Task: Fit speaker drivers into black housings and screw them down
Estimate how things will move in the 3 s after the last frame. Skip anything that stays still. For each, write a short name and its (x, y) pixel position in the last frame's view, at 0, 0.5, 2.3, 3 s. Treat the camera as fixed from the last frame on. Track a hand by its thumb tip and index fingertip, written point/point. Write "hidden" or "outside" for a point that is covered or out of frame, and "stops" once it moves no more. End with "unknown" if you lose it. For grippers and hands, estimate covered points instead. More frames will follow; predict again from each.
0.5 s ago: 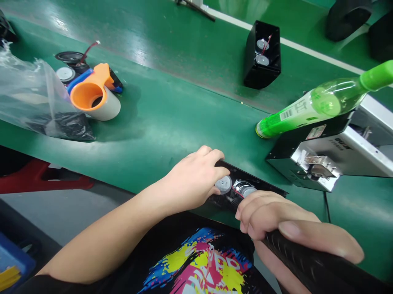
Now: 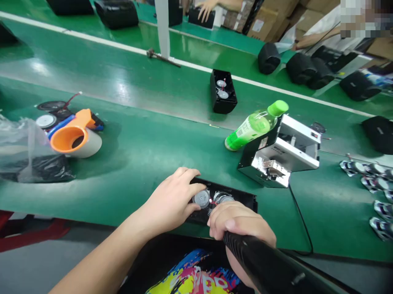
black electric screwdriver: (342, 205) outside (266, 177) (264, 179)
black housing with two fitted speakers: (215, 203) (213, 202) (236, 210) (235, 210)
left hand: (196, 202)/(204, 190) (187, 213)/(192, 170) (226, 228)/(213, 173) (225, 227)/(213, 174)

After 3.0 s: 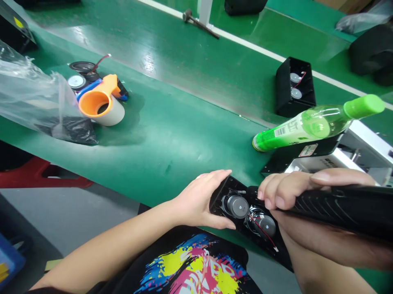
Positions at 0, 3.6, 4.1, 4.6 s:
black electric screwdriver: (325, 204) (302, 270) (294, 262) outside
black housing with two fitted speakers: (253, 219) (245, 210) stops

